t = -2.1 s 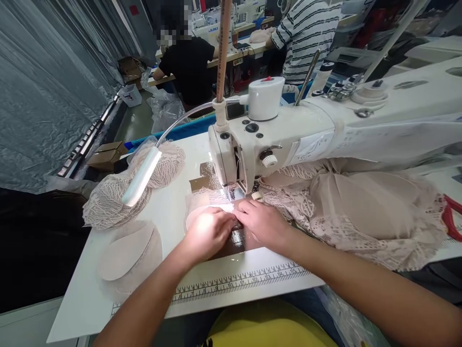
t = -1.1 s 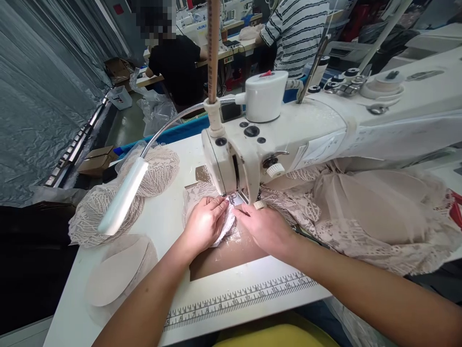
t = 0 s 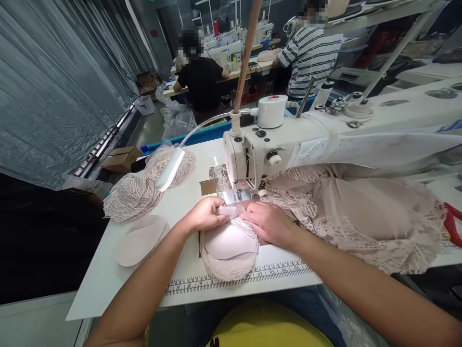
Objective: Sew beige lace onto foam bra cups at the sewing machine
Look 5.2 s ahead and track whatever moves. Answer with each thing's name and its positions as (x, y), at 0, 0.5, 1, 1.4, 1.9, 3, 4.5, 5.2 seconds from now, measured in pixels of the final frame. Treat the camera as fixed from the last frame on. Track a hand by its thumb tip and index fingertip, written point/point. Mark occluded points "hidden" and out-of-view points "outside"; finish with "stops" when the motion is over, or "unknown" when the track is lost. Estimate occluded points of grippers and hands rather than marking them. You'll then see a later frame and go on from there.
beige foam bra cup with lace: (230, 245) (231, 243) (241, 248) (232, 238) (224, 223) (213, 223) (215, 223) (216, 213)
left hand: (229, 217)/(223, 217) (206, 203)/(205, 198) (242, 230)/(247, 215) (233, 220)/(241, 203) (224, 215)/(237, 204) (229, 217)/(228, 223) (235, 219)/(242, 211) (226, 210)/(240, 200)
right hand: (246, 220)/(242, 221) (247, 220)/(245, 223) (253, 214)/(246, 213) (253, 212)/(245, 210) (250, 212)/(243, 213) (251, 232)/(243, 230) (259, 229)/(249, 229) (254, 218)/(248, 221)

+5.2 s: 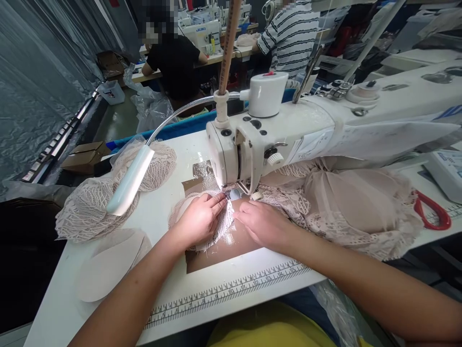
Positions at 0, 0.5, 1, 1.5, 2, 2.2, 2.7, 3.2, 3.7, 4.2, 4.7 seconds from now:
beige foam bra cup with lace: (203, 219) (198, 208) (196, 203) (213, 236) (214, 235) (214, 235) (214, 233) (213, 232) stops
left hand: (214, 214)/(229, 200) (221, 213)/(230, 205) (215, 206)/(228, 197) (218, 212)/(219, 208) (217, 218)/(227, 207) (216, 220)/(229, 206) (219, 217)/(228, 205) (221, 215)/(224, 219) (206, 209)/(201, 213) (195, 212)/(202, 212) (210, 222)/(212, 211)
right hand: (245, 221)/(239, 223) (243, 211)/(234, 210) (244, 210)/(231, 206) (243, 211)/(233, 210) (242, 212)/(233, 213) (241, 212)/(234, 213) (241, 213)/(238, 218) (236, 227)/(248, 234) (234, 247)/(239, 239) (234, 256)/(233, 248) (243, 225)/(239, 228)

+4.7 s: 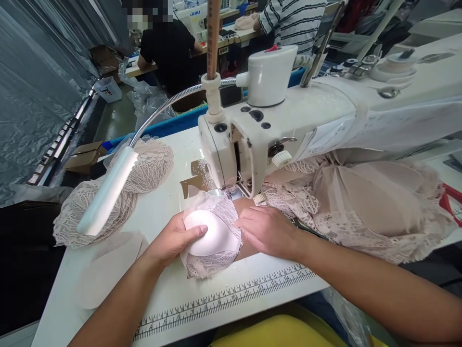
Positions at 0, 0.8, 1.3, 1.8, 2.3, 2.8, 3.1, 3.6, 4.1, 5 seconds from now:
beige foam bra cup with lace: (210, 234) (211, 234) (210, 232) (209, 230) (209, 219) (208, 214) (206, 210) (203, 208) (201, 208) (199, 206)
left hand: (209, 227)/(212, 212) (217, 222)/(224, 217) (227, 232)/(238, 220) (224, 228)/(232, 208) (221, 220)/(233, 205) (221, 218)/(234, 205) (222, 217)/(233, 204) (225, 219)/(229, 202) (228, 230)/(232, 212) (221, 216)/(221, 224)
right hand: (246, 226)/(242, 230) (238, 243)/(241, 242) (245, 216)/(238, 217) (245, 213)/(237, 213) (244, 211)/(235, 207) (244, 211)/(235, 208) (244, 212)/(235, 212) (244, 210)/(234, 206) (243, 214)/(234, 214) (234, 204)/(233, 204)

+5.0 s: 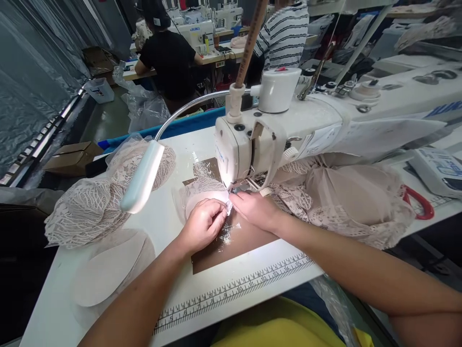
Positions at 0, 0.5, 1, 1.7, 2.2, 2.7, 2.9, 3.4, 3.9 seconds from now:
left hand: (226, 212)/(226, 220) (227, 213)/(231, 211) (231, 218)/(239, 207) (234, 220)/(238, 208) (231, 220)/(236, 210) (231, 219)/(234, 208) (231, 223)/(235, 213) stops
right hand: (236, 202)/(235, 203) (239, 202)/(236, 204) (247, 206)/(237, 204) (247, 207)/(236, 203) (244, 211)/(235, 209) (246, 207)/(235, 203) (246, 207)/(236, 204) (244, 211)/(234, 206) (244, 213)/(233, 210)

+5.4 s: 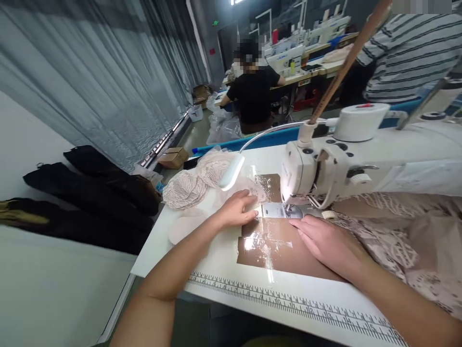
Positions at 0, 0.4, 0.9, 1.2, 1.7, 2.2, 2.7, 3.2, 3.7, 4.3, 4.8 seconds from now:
beige foam bra cup with lace: (186, 228) (186, 238) (277, 268) (273, 251) (276, 250) (278, 251) (274, 248) (264, 236) (261, 232) (258, 231) (259, 228)
left hand: (256, 212)/(258, 197) (187, 222)/(178, 227) (277, 249)/(287, 225) (274, 222)/(280, 209) (278, 214)/(282, 213) (286, 236)/(290, 219) (285, 234)/(288, 214) (283, 234)/(290, 227) (280, 230)/(287, 224) (282, 232)/(297, 228) (281, 231)/(293, 222)
right hand: (303, 228)/(289, 223) (304, 230)/(289, 223) (305, 228)/(297, 231) (296, 242)/(298, 249) (296, 233)/(293, 232) (297, 232)/(292, 222) (298, 230)/(296, 225) (308, 229)/(298, 230) (307, 231)/(292, 227) stops

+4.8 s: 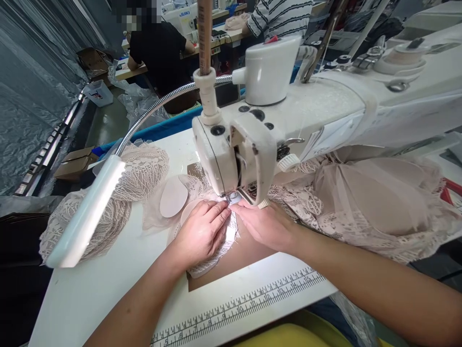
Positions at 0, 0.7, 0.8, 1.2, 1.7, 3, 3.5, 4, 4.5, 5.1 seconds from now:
beige foam bra cup with lace: (205, 229) (206, 224) (206, 223) (206, 218) (203, 211) stops
left hand: (225, 228)/(234, 211) (222, 222)/(233, 209) (222, 223)/(233, 210) (225, 220)/(230, 207) (226, 231)/(227, 213) (223, 245)/(231, 221) (219, 242)/(228, 231) (218, 237)/(221, 241) (219, 243)/(232, 236) (214, 241)/(231, 234)
right hand: (246, 213)/(236, 213) (246, 214)/(237, 214) (245, 215)/(237, 215) (245, 214)/(234, 212) (246, 213)/(234, 211) (246, 217)/(233, 213) (244, 227)/(230, 229) (243, 233)/(231, 236) (247, 234)/(236, 238) (249, 235)/(235, 240)

